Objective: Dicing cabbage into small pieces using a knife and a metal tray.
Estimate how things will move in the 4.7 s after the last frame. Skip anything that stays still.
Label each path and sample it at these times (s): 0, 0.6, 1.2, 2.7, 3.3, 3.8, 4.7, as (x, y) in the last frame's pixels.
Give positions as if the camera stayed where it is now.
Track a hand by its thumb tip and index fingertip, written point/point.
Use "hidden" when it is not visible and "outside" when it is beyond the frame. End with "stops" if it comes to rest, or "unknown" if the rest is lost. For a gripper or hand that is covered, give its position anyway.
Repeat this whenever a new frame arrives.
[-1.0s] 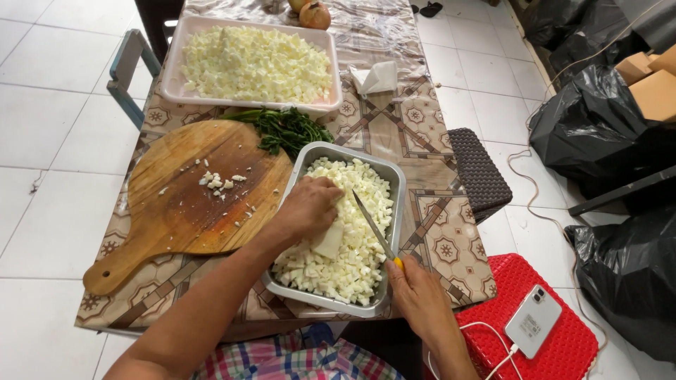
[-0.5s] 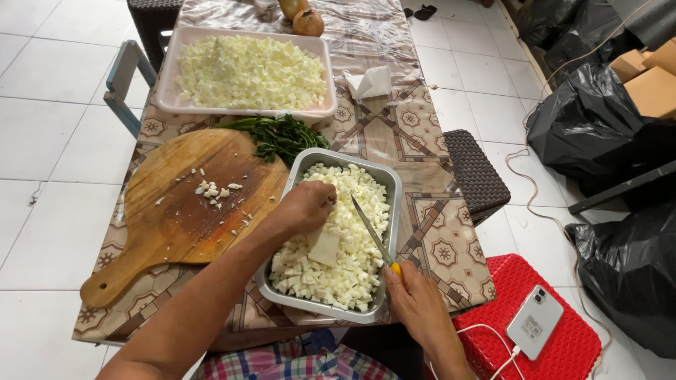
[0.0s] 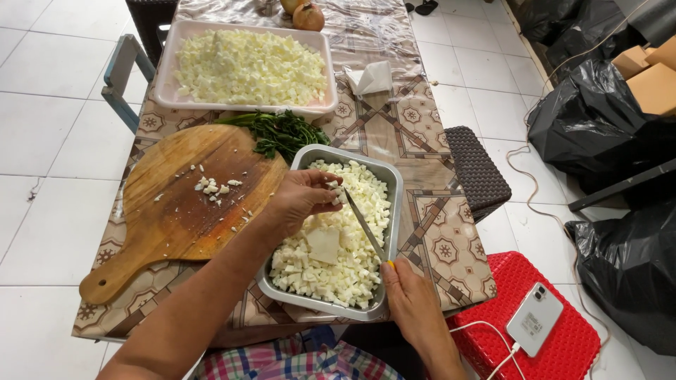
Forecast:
yellow-handled knife: (371, 235) (374, 234) (376, 237) (360, 245) (358, 245) (357, 243) (356, 237)
flat white cabbage slice: (323, 245) (323, 245) (328, 249) (332, 230) (335, 236) stops
left hand: (336, 196)/(338, 183) (327, 206)/(336, 198) (318, 240)/(329, 240) (305, 177)/(358, 180) (319, 194)/(369, 194) (336, 235)/(367, 200) (326, 233)/(363, 199)
right hand: (383, 265)/(394, 289) (386, 267)/(391, 289) (386, 269)/(400, 294) (368, 281)/(377, 296) (368, 281)/(380, 294) (363, 277)/(377, 293) (364, 274)/(375, 293)

